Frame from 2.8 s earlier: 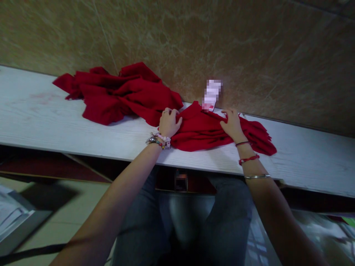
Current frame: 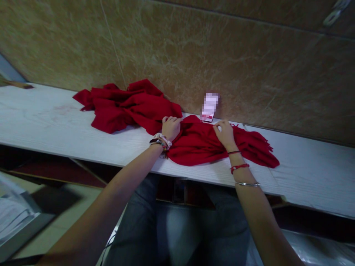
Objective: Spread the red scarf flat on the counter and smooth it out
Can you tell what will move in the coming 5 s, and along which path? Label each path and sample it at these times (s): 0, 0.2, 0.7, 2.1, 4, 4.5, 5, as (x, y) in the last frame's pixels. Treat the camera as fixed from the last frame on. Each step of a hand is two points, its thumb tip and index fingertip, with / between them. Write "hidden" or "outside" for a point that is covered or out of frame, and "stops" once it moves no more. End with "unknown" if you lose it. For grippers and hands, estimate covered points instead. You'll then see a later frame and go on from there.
red fringed scarf: (215, 144) (213, 138) (213, 143) (215, 144) (207, 139) (205, 140) (207, 136)
left hand: (178, 123)/(182, 121) (166, 118)/(168, 114) (182, 128)/(186, 123) (178, 124)/(182, 122) (171, 120)/(173, 121) (172, 119)/(172, 117) (168, 118)/(171, 113)
right hand: (217, 127)/(215, 129) (241, 121)/(236, 123) (216, 133)/(212, 131) unknown

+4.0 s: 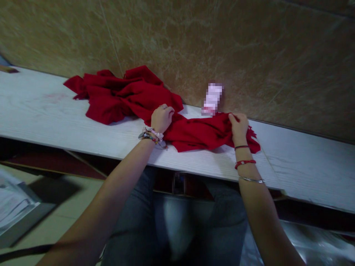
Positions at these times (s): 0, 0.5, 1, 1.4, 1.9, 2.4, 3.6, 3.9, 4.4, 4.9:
red fringed scarf: (208, 133) (206, 134) (209, 129) (213, 132) (220, 132) (227, 133) (222, 132) (233, 134) (234, 135) (231, 133)
left hand: (171, 112)/(173, 113) (172, 110)/(173, 109) (168, 109)/(171, 104) (173, 109)/(175, 111) (178, 113)/(177, 116) (186, 125)/(188, 120) (178, 121)/(184, 115) (183, 119)/(183, 119) stops
right hand: (232, 114)/(229, 116) (227, 119)/(228, 121) (234, 117)/(231, 118) (219, 120)/(221, 113) (220, 122)/(222, 125) (197, 133)/(195, 130) (226, 120)/(225, 125) (208, 125)/(206, 121) (214, 122)/(210, 117) (203, 127)/(201, 127)

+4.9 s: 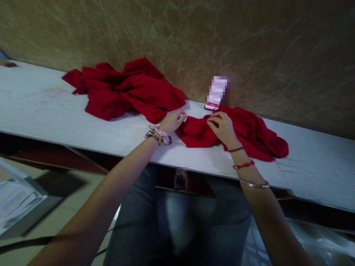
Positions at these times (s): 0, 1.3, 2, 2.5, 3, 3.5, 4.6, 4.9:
red fringed scarf: (236, 130) (236, 131) (238, 133) (236, 131) (226, 129) (227, 129) (235, 133) (237, 134)
left hand: (186, 116)/(187, 116) (187, 124)/(191, 114) (174, 120)/(177, 111) (181, 120)/(182, 122) (171, 115)/(173, 115) (166, 113)/(169, 114) (171, 116)/(173, 115) (172, 118)/(173, 117)
right hand: (207, 123)/(204, 123) (200, 128)/(198, 128) (220, 117)/(215, 118) (207, 125)/(208, 121) (226, 117)/(222, 119) (245, 116)/(239, 118) (218, 122)/(220, 115) (217, 119)/(216, 117)

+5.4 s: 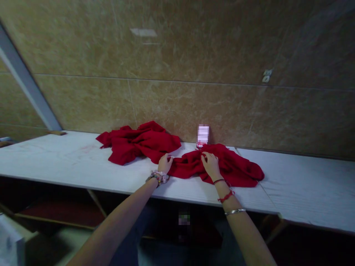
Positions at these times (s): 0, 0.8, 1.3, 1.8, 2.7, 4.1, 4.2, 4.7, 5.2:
red fringed scarf: (221, 164) (208, 162) (204, 169) (208, 166) (204, 168) (208, 166) (208, 166) (201, 168) (201, 167)
left hand: (172, 158)/(172, 156) (161, 149)/(163, 152) (167, 160)/(170, 158) (168, 158)/(166, 156) (173, 155)/(173, 156) (173, 159)/(173, 158) (175, 158)/(175, 156) (174, 153)/(175, 152) (159, 157)/(161, 156)
right hand: (203, 156)/(201, 154) (214, 146)/(213, 149) (197, 154)/(194, 153) (179, 160)/(180, 161) (193, 148)/(194, 151) (187, 160)/(184, 159) (185, 158)/(183, 156) (200, 146)/(200, 149) (205, 146)/(205, 148)

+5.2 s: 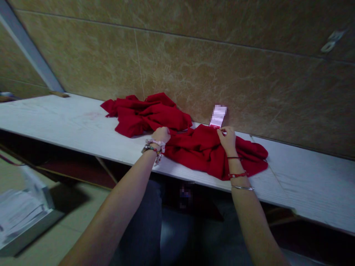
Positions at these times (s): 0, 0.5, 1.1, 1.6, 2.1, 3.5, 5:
red fringed scarf: (212, 151) (212, 152) (213, 155) (211, 148) (212, 154) (210, 151) (188, 143)
left hand: (168, 134)/(169, 134) (182, 133)/(180, 135) (184, 141)/(182, 138) (173, 125)/(171, 123) (182, 131)/(178, 133) (190, 143)/(194, 141) (147, 125)/(144, 109)
right hand: (220, 129)/(220, 131) (215, 130)/(221, 119) (204, 142)/(205, 136) (225, 128)/(223, 125) (206, 134)/(205, 135) (224, 140)/(231, 135) (158, 124)/(160, 111)

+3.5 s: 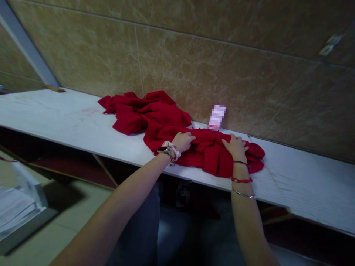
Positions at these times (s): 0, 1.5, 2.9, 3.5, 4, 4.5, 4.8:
red fringed scarf: (208, 151) (187, 142) (190, 142) (178, 144) (166, 131) (172, 133) (175, 135)
left hand: (189, 142)/(193, 140) (146, 123)/(142, 107) (161, 129)/(169, 129) (194, 143)/(195, 130) (154, 119)/(155, 109) (170, 139)/(179, 133) (173, 133)/(179, 133)
right hand: (223, 140)/(230, 135) (156, 122)/(159, 110) (220, 142)/(218, 145) (217, 141)/(216, 138) (208, 145)/(209, 134) (230, 138)/(227, 137) (225, 139)/(225, 134)

